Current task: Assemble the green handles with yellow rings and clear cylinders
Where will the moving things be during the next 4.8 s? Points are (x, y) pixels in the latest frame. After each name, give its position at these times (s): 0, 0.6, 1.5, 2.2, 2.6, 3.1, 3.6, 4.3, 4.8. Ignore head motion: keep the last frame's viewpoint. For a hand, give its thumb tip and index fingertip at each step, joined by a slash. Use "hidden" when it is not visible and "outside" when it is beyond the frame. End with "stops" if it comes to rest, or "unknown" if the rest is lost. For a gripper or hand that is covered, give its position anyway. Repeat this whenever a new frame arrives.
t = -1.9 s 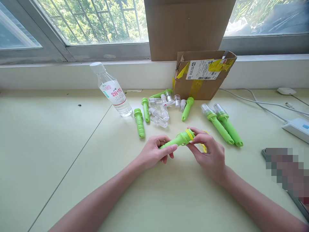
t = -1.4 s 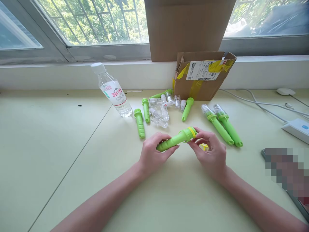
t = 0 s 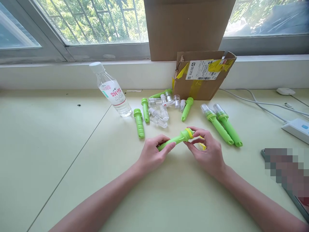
left hand: (175, 143)/(173, 147) (175, 146)/(170, 141) (176, 145)/(171, 143) (177, 143)/(172, 144) (175, 141)/(172, 147) (177, 147)/(169, 145) (177, 144)/(171, 147) (176, 142)/(173, 151) (178, 147)/(170, 148)

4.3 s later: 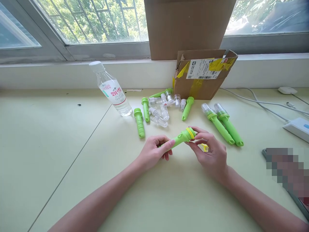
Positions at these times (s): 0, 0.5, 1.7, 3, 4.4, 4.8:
left hand: (176, 142)/(173, 151) (178, 147)/(171, 148) (182, 151)/(171, 144) (179, 148)/(173, 147) (178, 144)/(177, 154) (178, 143)/(176, 149)

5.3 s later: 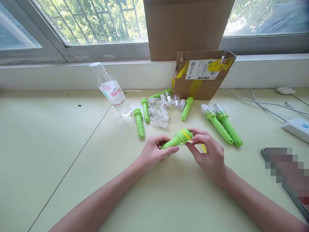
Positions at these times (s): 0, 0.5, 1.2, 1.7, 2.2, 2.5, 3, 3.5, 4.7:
left hand: (180, 149)/(176, 148) (182, 150)/(177, 145) (178, 145)/(176, 151) (181, 150)/(174, 146) (178, 145)/(178, 150) (178, 145)/(176, 152) (181, 149)/(176, 149) (181, 150)/(176, 154) (180, 148)/(178, 154)

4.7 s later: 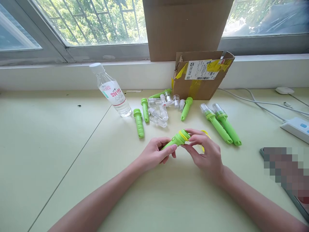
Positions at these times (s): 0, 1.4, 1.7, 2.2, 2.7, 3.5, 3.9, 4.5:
left hand: (179, 147)/(177, 153) (181, 152)/(170, 146) (180, 151)/(169, 147) (177, 142)/(179, 151) (181, 151)/(175, 148) (178, 144)/(181, 152) (179, 146)/(177, 150) (181, 152)/(169, 148)

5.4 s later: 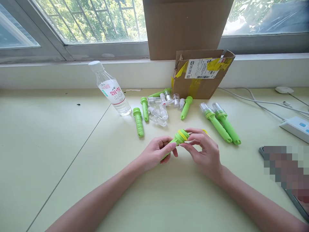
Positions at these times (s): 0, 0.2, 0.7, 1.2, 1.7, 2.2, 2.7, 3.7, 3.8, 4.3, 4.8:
left hand: (178, 143)/(179, 150) (181, 150)/(175, 148) (180, 149)/(174, 149) (179, 143)/(181, 149) (180, 150)/(169, 145) (180, 148)/(175, 150) (181, 149)/(177, 147) (177, 143)/(181, 151) (178, 144)/(179, 151) (179, 145)/(170, 147) (177, 142)/(179, 148)

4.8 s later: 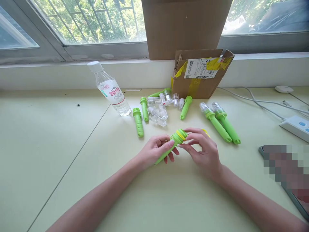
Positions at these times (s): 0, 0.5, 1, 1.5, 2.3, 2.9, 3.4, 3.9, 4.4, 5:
left hand: (177, 142)/(179, 148) (176, 140)/(181, 149) (181, 149)/(174, 146) (178, 144)/(179, 153) (178, 143)/(177, 148) (178, 144)/(174, 144) (179, 149)/(171, 144) (178, 143)/(178, 145) (181, 148)/(173, 146) (178, 143)/(180, 147)

